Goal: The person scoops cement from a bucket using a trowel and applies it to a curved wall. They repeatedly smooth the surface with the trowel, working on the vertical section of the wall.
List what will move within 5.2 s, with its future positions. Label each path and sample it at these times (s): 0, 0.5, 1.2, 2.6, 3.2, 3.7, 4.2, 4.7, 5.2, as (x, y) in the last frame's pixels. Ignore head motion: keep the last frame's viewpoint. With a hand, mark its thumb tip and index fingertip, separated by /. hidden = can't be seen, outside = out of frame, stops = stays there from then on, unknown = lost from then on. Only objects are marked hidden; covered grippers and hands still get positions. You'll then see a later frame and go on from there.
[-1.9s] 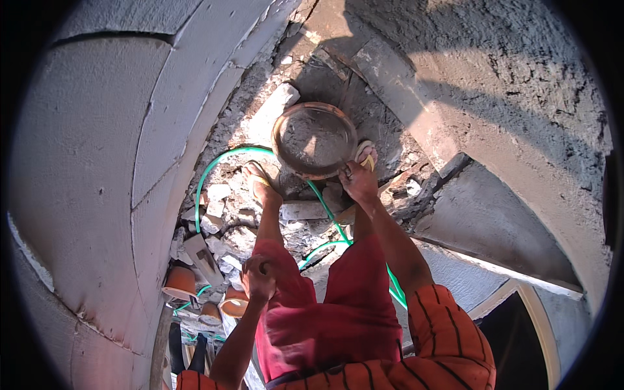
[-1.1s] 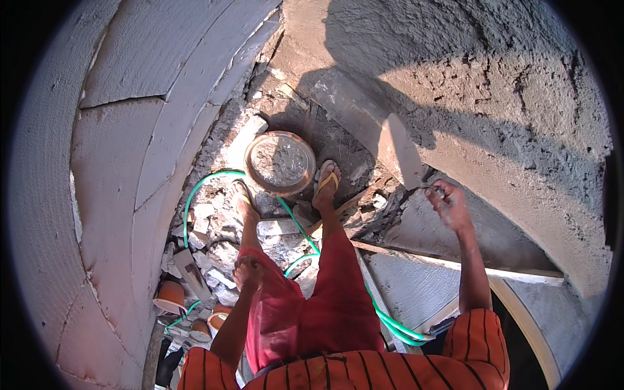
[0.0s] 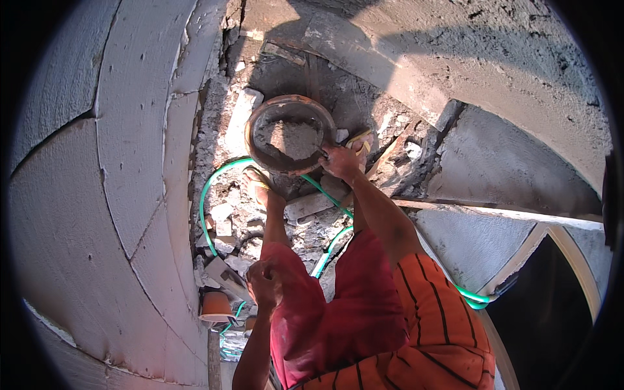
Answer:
yellow cement bucket: (290, 135) (290, 135) (289, 136) (292, 133) (292, 133) (284, 140) (305, 121) (276, 178) (226, 240)
steel trowel with wooden handle: (306, 143) (298, 228) (426, 176) (301, 160) (502, 78) (458, 171) (316, 122) (306, 169) (258, 210)
left hand: (273, 272)/(271, 264) (282, 266)/(278, 262) (267, 154)/(270, 152) (271, 210)/(257, 196) (271, 240)/(256, 226) (268, 164)/(271, 162) (295, 148)/(287, 139) (275, 212)/(267, 199) (249, 274)/(239, 260)
right hand: (319, 160)/(323, 148) (324, 234)/(318, 221) (439, 208)/(439, 204) (326, 178)/(335, 173) (511, 102)/(509, 112) (462, 187)/(464, 188) (328, 134)/(334, 127) (332, 183)/(335, 168) (293, 198)/(302, 196)

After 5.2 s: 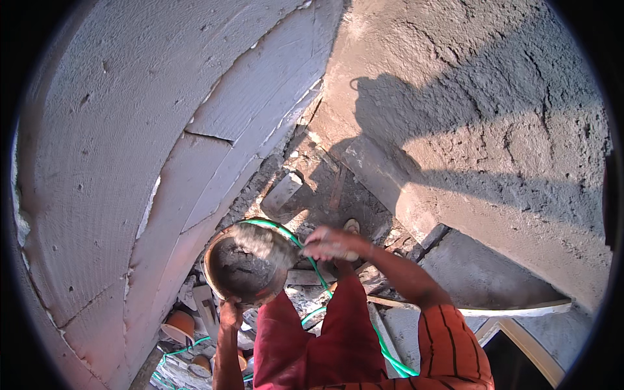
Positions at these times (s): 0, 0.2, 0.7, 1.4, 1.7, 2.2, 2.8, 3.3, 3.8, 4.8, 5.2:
yellow cement bucket: (245, 263) (249, 273) (312, 270) (258, 278) (236, 298) (274, 332) outside (251, 383) (256, 378) outside (207, 380)
steel trowel with wooden handle: (281, 250) (410, 128) (340, 255) (276, 281) (297, 284) (409, 289) (322, 318) (287, 334) (403, 167) (275, 320) (212, 371)
left hand: (238, 303)/(236, 289) (243, 306)/(239, 293) (297, 290)/(292, 277) (240, 299)/(239, 287) (225, 320)/(221, 307) (253, 328)/(249, 318) (257, 353)/(248, 333) (235, 353)/(225, 339) (242, 382)/(234, 370) (221, 363)/(213, 344) (220, 370)/(214, 356)
right hand: (305, 250)/(309, 252) (419, 146)/(418, 155) (357, 262)/(364, 256) (296, 300)/(306, 292) (328, 285)/(333, 287) (439, 308)/(450, 304) (349, 336)/(359, 325) (319, 352)/(329, 341) (412, 185)/(410, 195) (302, 331)/(313, 321) (241, 386)/(255, 372)

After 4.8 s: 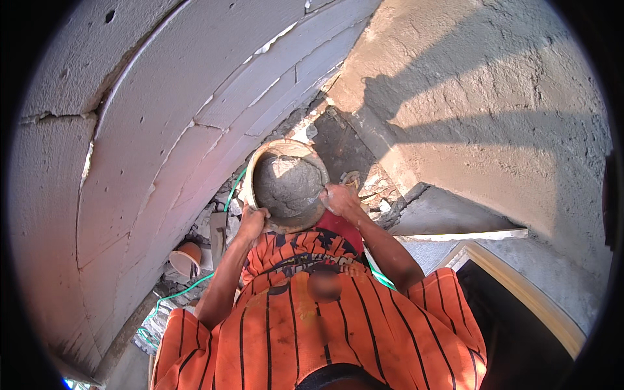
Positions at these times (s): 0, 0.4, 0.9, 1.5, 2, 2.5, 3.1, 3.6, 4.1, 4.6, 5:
yellow cement bucket: (287, 185) (268, 192) (293, 211) (303, 166) (280, 175) (250, 204) (319, 185) (331, 182) (302, 182) (258, 207) (305, 189)
steel trowel with wooden handle: (306, 187) (268, 200) (434, 73) (353, 161) (304, 178) (304, 217) (402, 175) (332, 196) (324, 187) (402, 124) (436, 132)
left hand: (264, 213)/(260, 200) (256, 230)/(252, 220) (288, 247)/(286, 244) (282, 184)/(285, 174) (249, 199)/(244, 165) (225, 237)/(214, 215) (287, 205)/(282, 173) (297, 201)/(297, 166) (266, 205)/(263, 192) (235, 238)/(223, 218) (278, 211)/(269, 183)
right hand: (324, 194)/(331, 192) (288, 209)/(296, 205) (442, 91)/(442, 99) (369, 178)/(371, 175) (315, 195)/(322, 191) (327, 225)/(329, 229) (421, 190)/(423, 189) (349, 214)/(354, 211) (341, 207)/(348, 201) (416, 132)/(412, 138) (459, 155)/(459, 156)

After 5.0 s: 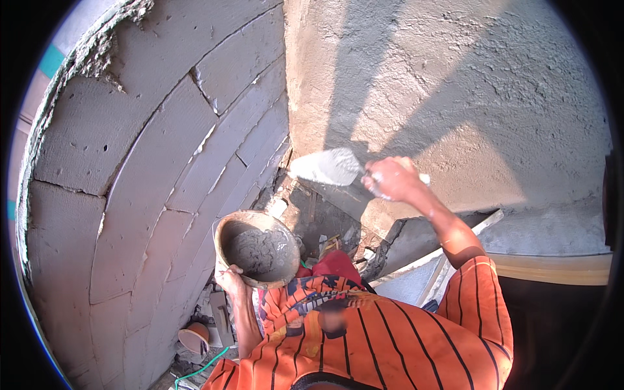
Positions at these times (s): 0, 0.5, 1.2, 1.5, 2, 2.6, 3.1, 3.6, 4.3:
yellow cement bucket: (256, 249) (264, 227) (220, 254) (225, 274) (295, 226) (286, 225) (254, 245) (267, 241) (276, 240)
steel trowel with wooden handle: (341, 169) (278, 235) (220, 276) (376, 138) (341, 209) (296, 235) (296, 269) (403, 178) (292, 255)
left hand: (238, 269)/(227, 248) (240, 247)/(234, 225) (199, 273)/(197, 265) (207, 298)/(197, 286) (266, 240)/(266, 222) (254, 239)/(256, 211) (229, 262)/(226, 246) (239, 253)/(236, 235) (268, 243)/(266, 236)
right hand: (368, 179)/(374, 180) (296, 246)/(303, 243) (244, 279)/(251, 274) (378, 146)/(377, 153) (353, 227)/(354, 219) (311, 252)/(319, 248) (323, 273)/(326, 274) (427, 200)/(428, 194) (303, 268)/(309, 261)

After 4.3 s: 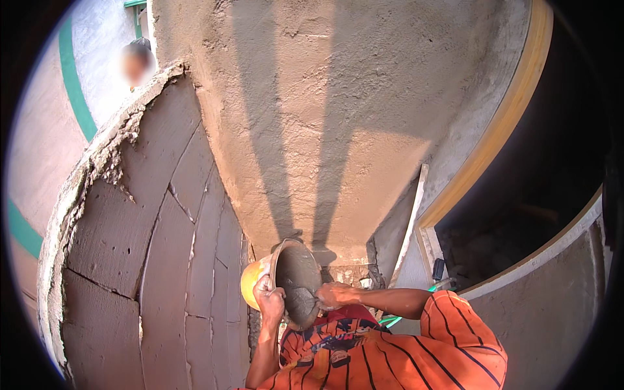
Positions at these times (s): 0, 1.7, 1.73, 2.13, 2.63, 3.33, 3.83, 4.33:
yellow cement bucket: (286, 284) (312, 318) (313, 320) (310, 319) (313, 332) (310, 312) (312, 309) (300, 307)
steel trowel with wooden handle: (304, 300) (343, 184) (343, 183) (362, 104) (331, 193) (316, 231) (321, 287) (308, 321)
left hand: (281, 290)/(277, 285) (312, 352)/(292, 343) (313, 352)/(292, 344) (305, 348)/(288, 338) (310, 362)/(293, 353) (304, 337)/(285, 321) (303, 326)/(296, 327) (293, 336)/(276, 320)
right hand: (319, 303)/(319, 296) (359, 194)/(360, 187) (357, 191)/(358, 185) (375, 115)/(376, 109) (341, 202)/(342, 196) (349, 225)/(345, 218) (350, 279)/(345, 275) (333, 317)/(326, 309)

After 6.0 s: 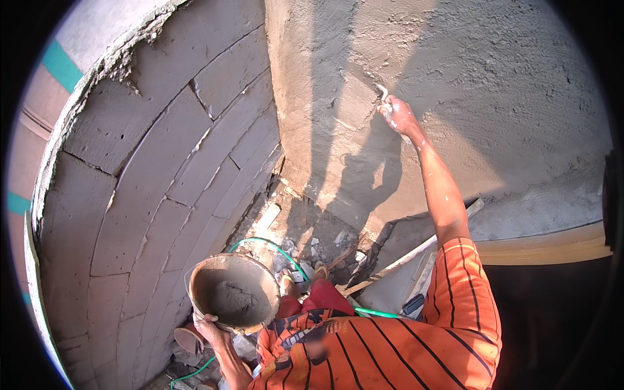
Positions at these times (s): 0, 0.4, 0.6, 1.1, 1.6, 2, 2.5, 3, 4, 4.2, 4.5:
yellow cement bucket: (233, 292) (240, 288) (240, 293) (246, 271) (226, 259) (192, 259) (208, 296) (217, 294) (250, 248) (252, 249) (258, 235)
steel trowel with wooden handle: (372, 86) (375, 77) (375, 123) (293, 189) (246, 271) (219, 249) (359, 40) (336, 85) (265, 233) (282, 226) (283, 244)
left hand: (214, 319)/(205, 303) (220, 315)/(212, 297) (218, 317)/(210, 300) (229, 287)/(219, 267) (213, 274)/(207, 249) (168, 294)/(155, 272) (191, 326)/(180, 312) (198, 323)/(189, 308) (231, 264)/(227, 252) (237, 259)/(233, 251) (248, 247)/(237, 247)
right hand: (381, 109)/(388, 107) (388, 108)/(393, 105) (389, 139)/(393, 137) (331, 199)/(333, 189) (264, 282)/(268, 273) (258, 260)/(257, 251) (375, 61)/(372, 70) (352, 110)/(359, 104) (291, 255)/(285, 240) (305, 241)/(302, 227) (307, 259)/(307, 247)

